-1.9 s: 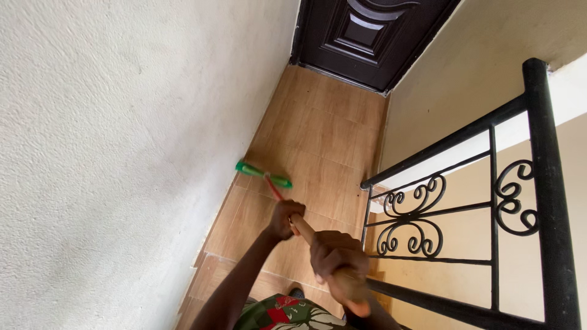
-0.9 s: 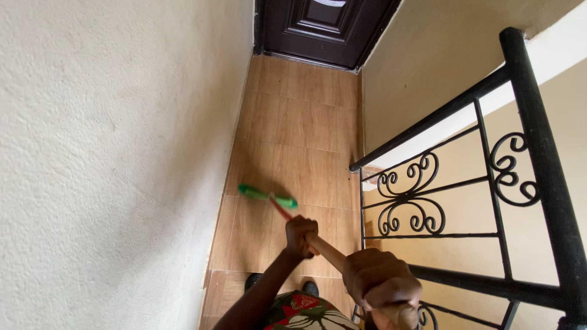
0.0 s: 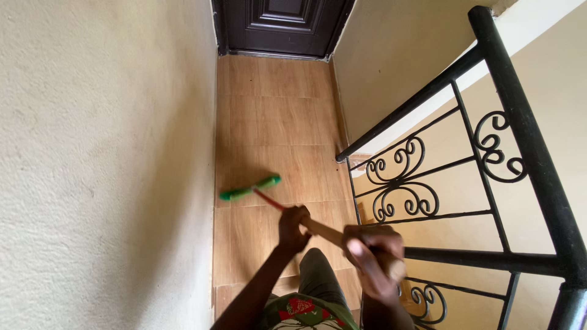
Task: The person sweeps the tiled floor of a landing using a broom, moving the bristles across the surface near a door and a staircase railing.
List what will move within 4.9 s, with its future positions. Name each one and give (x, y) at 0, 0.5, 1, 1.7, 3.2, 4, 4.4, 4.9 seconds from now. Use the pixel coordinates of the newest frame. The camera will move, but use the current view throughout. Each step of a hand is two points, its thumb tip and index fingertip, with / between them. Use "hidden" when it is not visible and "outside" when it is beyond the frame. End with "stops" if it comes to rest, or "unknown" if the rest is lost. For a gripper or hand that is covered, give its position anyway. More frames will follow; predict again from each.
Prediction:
green broom with wooden handle: (280, 207) (312, 189) (373, 124) (411, 115) (409, 94) (384, 102) (366, 102) (310, 120)
left hand: (319, 230)/(306, 220) (336, 224)/(326, 216) (380, 146)/(374, 146) (413, 143)/(401, 153) (421, 126)/(407, 135) (393, 124)/(385, 129) (380, 126)/(368, 138) (316, 135)/(308, 149)
right hand: (358, 246)/(365, 247) (407, 271)/(413, 269) (373, 156)/(387, 168) (470, 112)/(480, 128) (470, 81)/(480, 100) (444, 68)/(443, 85) (434, 90)/(446, 108) (336, 146)/(357, 156)

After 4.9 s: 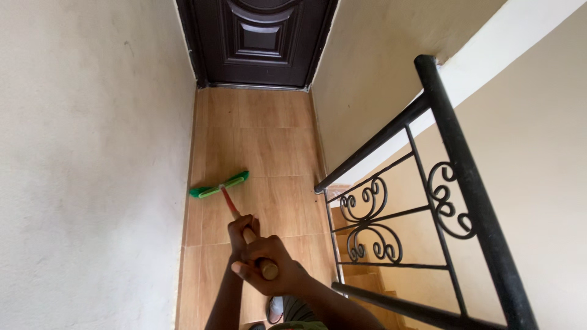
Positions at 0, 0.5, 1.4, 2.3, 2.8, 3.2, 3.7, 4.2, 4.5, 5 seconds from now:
green broom with wooden handle: (236, 215) (259, 316) (320, 312) outside outside outside outside outside outside outside
left hand: (256, 215)/(246, 232) (308, 305)/(299, 316) (333, 323)/(321, 328) outside outside outside outside outside outside outside
right hand: (238, 268)/(263, 276) outside outside outside outside outside outside outside outside outside

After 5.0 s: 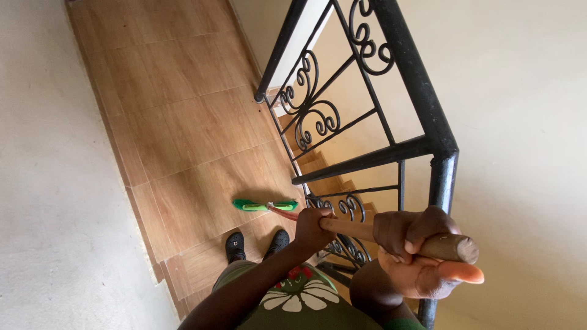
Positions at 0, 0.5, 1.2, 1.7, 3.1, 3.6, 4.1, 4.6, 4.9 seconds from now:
green broom with wooden handle: (293, 216) (215, 173) (165, 243) (80, 222) (167, 230) (167, 225) (158, 208) (178, 199) (148, 164)
left hand: (337, 222)/(330, 225) (254, 173)/(253, 177) (236, 216)/(230, 223) (149, 195)/(145, 207) (213, 184)/(212, 191) (227, 189)/(223, 192) (208, 176)/(205, 191) (240, 192)/(229, 196) (220, 163)/(210, 171)
right hand: (482, 282)/(438, 243) (342, 262)/(295, 234) (260, 274)/(233, 250) (143, 292)/(139, 267) (292, 142)/(248, 176) (322, 154)/(286, 183) (282, 168)/(241, 182) (279, 177)/(238, 188) (287, 208)/(236, 199)

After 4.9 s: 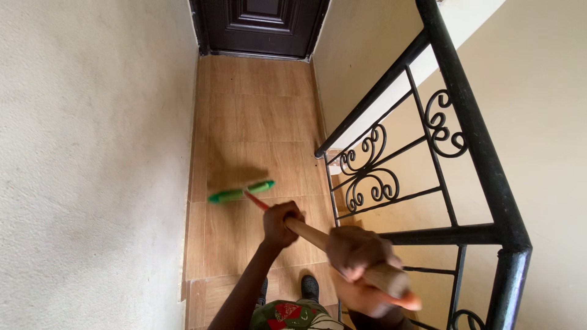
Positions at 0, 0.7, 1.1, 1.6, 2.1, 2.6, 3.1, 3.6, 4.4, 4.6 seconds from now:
green broom with wooden handle: (264, 207) (273, 251) (261, 242) (231, 216) (232, 252) (233, 201) (259, 244) (282, 209) (308, 235) (310, 237)
left hand: (307, 218)/(297, 224) (314, 247)/(311, 257) (311, 240)/(307, 247) (264, 209)/(259, 222) (275, 263)/(271, 253) (255, 222)/(255, 214) (293, 259)/(293, 256) (299, 238)/(298, 231) (333, 260)/(326, 255) (332, 267)/(325, 260)
right hand: (408, 292)/(349, 266) (404, 281)/(348, 258) (439, 293)/(374, 274) (316, 278)/(290, 260) (333, 269)/(296, 264) (276, 259)/(262, 244) (352, 274)/(317, 261) (322, 260)/(309, 257) (405, 279)/(367, 259) (408, 287)/(364, 269)

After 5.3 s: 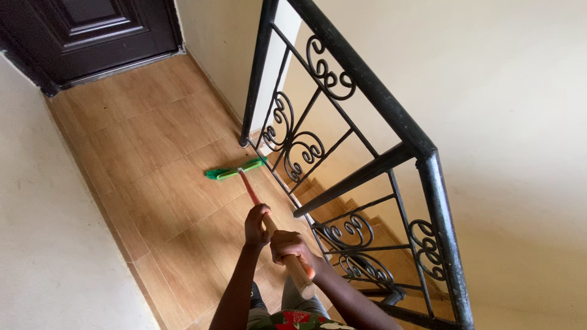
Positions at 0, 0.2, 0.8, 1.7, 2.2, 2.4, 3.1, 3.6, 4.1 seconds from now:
green broom with wooden handle: (256, 201) (256, 202) (277, 216) (285, 239) (276, 221) (276, 219) (306, 267) (327, 233) (336, 238)
left hand: (273, 223)/(269, 211) (274, 223)/(269, 212) (301, 237)/(291, 230) (321, 262)/(306, 254) (308, 248)/(294, 238) (309, 248)/(295, 238) (335, 272)/(325, 270) (345, 250)/(331, 240) (349, 252)/(338, 241)
right hand: (319, 276)/(287, 264) (320, 276)/(286, 264) (349, 281)/(315, 273) (385, 304)/(358, 300) (368, 290)/(339, 276) (378, 286)/(341, 274) (433, 266)/(376, 262) (445, 294)/(400, 282) (439, 298)/(398, 279)

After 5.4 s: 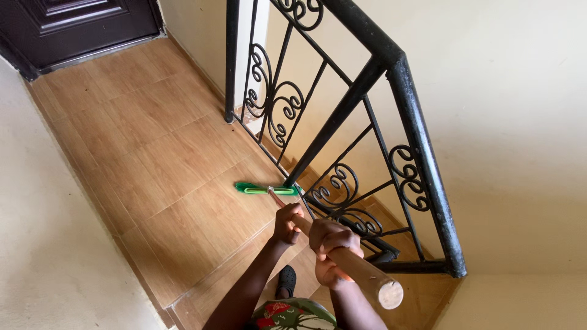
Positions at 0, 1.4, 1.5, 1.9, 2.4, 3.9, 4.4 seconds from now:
green broom with wooden handle: (282, 204) (231, 261) (242, 284) (215, 272) (155, 262) (220, 297) (171, 243)
left hand: (301, 228)/(298, 219) (275, 252)/(270, 242) (291, 273)/(285, 263) (268, 269)/(262, 257) (198, 264)/(191, 251) (285, 281)/(277, 272) (211, 237)/(198, 226)
right hand: (348, 275)/(324, 250) (354, 299)/(318, 267) (407, 277)/(344, 273) (350, 315)/(335, 310) (211, 318)/(221, 303) (411, 301)/(379, 304) (270, 274)/(268, 271)

